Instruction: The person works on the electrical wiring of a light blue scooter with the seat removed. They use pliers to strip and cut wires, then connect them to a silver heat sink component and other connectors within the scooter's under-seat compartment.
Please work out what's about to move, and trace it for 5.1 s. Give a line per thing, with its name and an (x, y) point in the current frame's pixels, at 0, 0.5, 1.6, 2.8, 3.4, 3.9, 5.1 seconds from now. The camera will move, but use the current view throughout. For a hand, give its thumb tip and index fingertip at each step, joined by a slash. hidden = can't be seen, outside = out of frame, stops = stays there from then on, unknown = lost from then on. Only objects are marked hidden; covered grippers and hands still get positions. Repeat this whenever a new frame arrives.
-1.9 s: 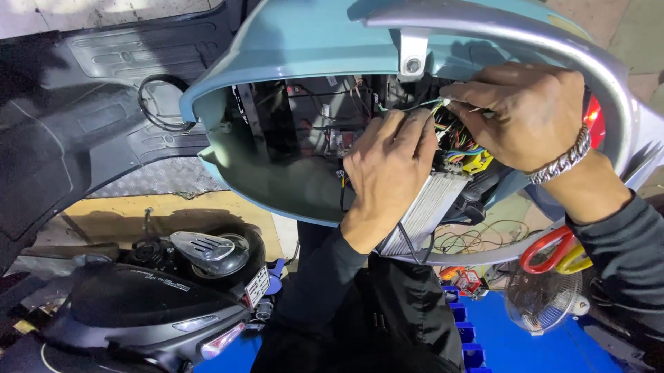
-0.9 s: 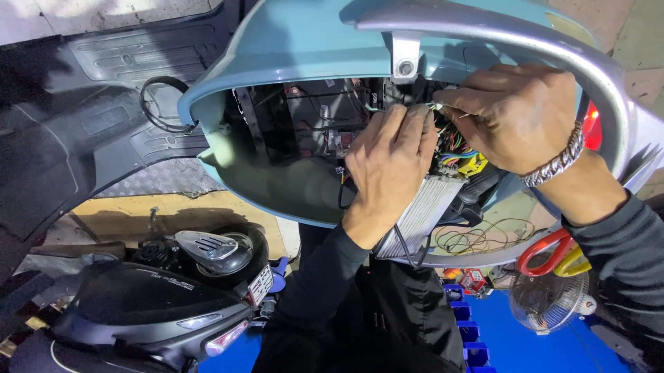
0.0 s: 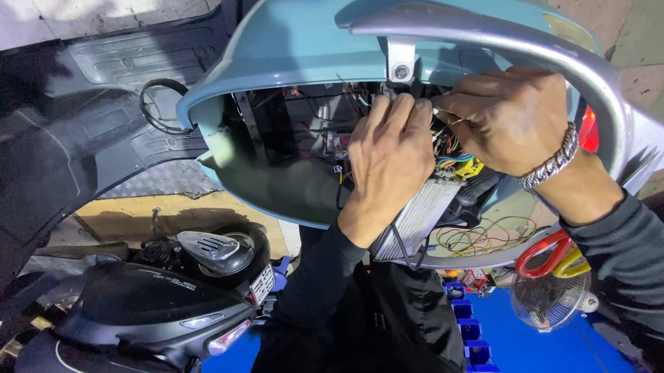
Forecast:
green wire: (363, 102) (360, 99) (367, 83) (392, 99) (392, 99) (392, 99) (401, 94)
red wire: (459, 121) (460, 118) (458, 117) (451, 121) hidden hidden (338, 212)
small black connector with cable: (338, 170) (338, 170) (338, 170) (338, 170) (357, 159) (361, 163) (363, 169)
white plastic connector: (435, 110) (435, 107) (440, 106) (440, 109) (454, 104) stops
left hand: (412, 118)/(420, 106) (423, 113)/(422, 101) (430, 111)/(427, 100) (298, 160)/(296, 144) (357, 172)/(361, 149) (360, 175)/(363, 157) (352, 85)/(370, 75)
right hand: (451, 108)/(434, 104) (443, 98)/(434, 95) (452, 104)/(442, 98) (446, 114)/(442, 106) (419, 131)/(424, 123) (361, 213)/(370, 188) (353, 185)/(360, 168)

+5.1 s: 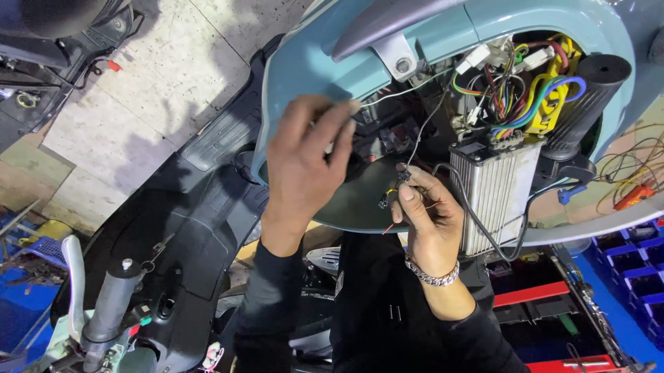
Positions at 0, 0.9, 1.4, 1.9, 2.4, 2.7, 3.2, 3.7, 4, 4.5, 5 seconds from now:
green wire: (403, 92) (437, 147) (425, 152) (418, 159) hidden hidden hidden hidden hidden hidden hidden
small black connector with cable: (404, 175) (407, 180) (413, 178) (417, 179) (417, 178) (416, 178) (415, 176) (415, 177) (419, 179) (421, 175) (424, 170)
left hand: (344, 116)/(356, 98) (432, 145)/(440, 142) (426, 144)/(410, 153) (408, 149)/(399, 157) (408, 150)/(398, 157) (418, 136)/(401, 157) (411, 131)/(398, 153) (414, 135)/(400, 153) (415, 138)/(400, 154) (430, 141)/(407, 156) (446, 132)/(416, 155)
right hand: (405, 191)/(406, 169) (405, 191)/(408, 179) (410, 188)/(414, 175) (411, 188)/(418, 175) (413, 187)/(419, 174) (413, 186)/(418, 174) (412, 186)/(418, 174) (412, 185)/(418, 174) (414, 183)/(418, 173) (419, 180)/(420, 171) (423, 177)/(422, 175)

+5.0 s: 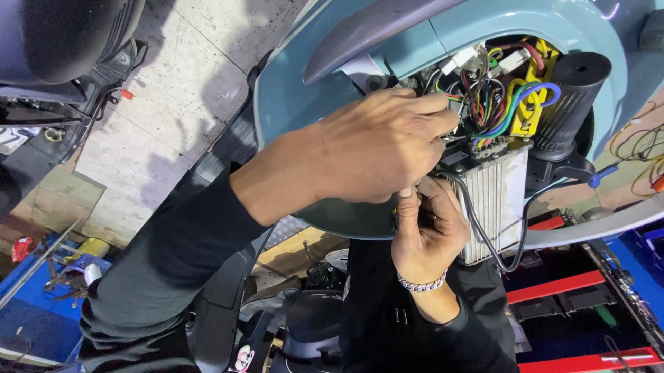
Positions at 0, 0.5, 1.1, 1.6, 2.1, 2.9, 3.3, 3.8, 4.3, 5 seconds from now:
green wire: hidden (415, 114) (417, 118) (411, 115) (394, 109) stops
red wire: hidden hidden hidden hidden (430, 278) (433, 281) (473, 216) (536, 242) (481, 320) (439, 315)
small black connector with cable: (407, 179) (409, 175) (410, 178) (403, 174) (383, 160) stops
left hand: (423, 140)/(393, 166) (393, 156)/(392, 144) (403, 162)/(408, 157) (390, 163)/(395, 154) (383, 259)/(375, 238) (392, 266)/(381, 256) (513, 334)/(513, 335) (501, 324)/(484, 313) (459, 348)/(459, 334) (434, 341)/(436, 328)
right hand: (407, 186)/(408, 183) (409, 184)/(410, 177) (409, 179)/(408, 178) (408, 181)/(409, 170) (429, 236)/(415, 209) (460, 280)/(431, 273) (495, 245)/(474, 231) (548, 221)/(529, 215) (512, 302)/(523, 262) (452, 330)/(436, 306)

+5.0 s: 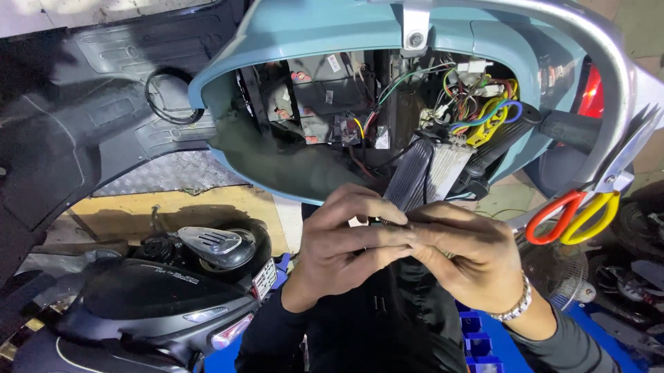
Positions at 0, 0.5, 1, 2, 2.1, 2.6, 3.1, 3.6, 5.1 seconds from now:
red wire: (409, 230) (354, 102) (386, 115) (438, 87) (439, 87) (445, 89) (444, 90) (442, 87) (429, 89)
white plastic connector: (472, 66) (458, 68) (456, 75) (458, 73) (456, 73) (450, 71) (446, 71) (446, 70) (452, 80)
left hand: (404, 246)/(408, 237) (350, 101)/(356, 86) (406, 96)/(410, 82) (426, 93)/(427, 86) (426, 93)/(429, 85) (431, 97)/(434, 86) (431, 95)/(437, 87) (434, 92)/(435, 81) (423, 107)/(414, 94)
right hand: (408, 249)/(401, 228) (476, 80)/(478, 72) (491, 74)/(501, 98) (470, 88)/(467, 76) (469, 87)/(467, 76) (460, 88)/(461, 74) (460, 86)/(458, 74) (459, 86)/(458, 74) (467, 90)/(457, 71)

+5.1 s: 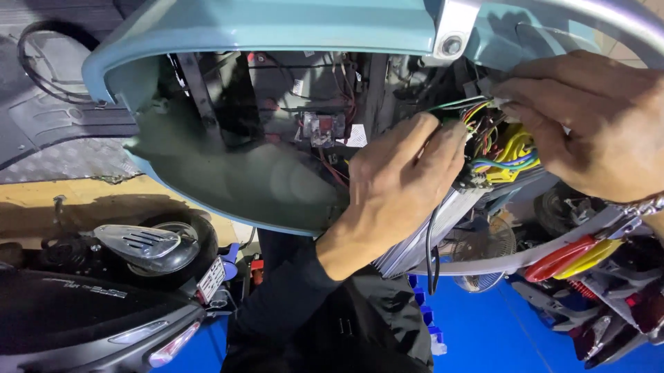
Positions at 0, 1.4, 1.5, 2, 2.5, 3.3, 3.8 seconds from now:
red wire: (473, 111) (481, 106) (481, 105) (483, 104) (479, 104) (425, 128) (425, 128)
white plastic connector: (496, 98) (489, 98) (489, 98) (492, 97) (490, 98) (485, 97) (478, 94)
left hand: (459, 133)/(461, 122) (470, 114)/(474, 106) (473, 115)/(473, 102) (472, 114)/(474, 100) (468, 118)/(473, 98) (379, 164)/(383, 179) (355, 178)/(345, 138)
right hand: (513, 114)/(500, 86) (503, 103)/(500, 92) (503, 103)/(499, 92) (506, 101)/(502, 92) (501, 100)/(502, 87) (494, 101)/(493, 89) (500, 89)/(487, 91)

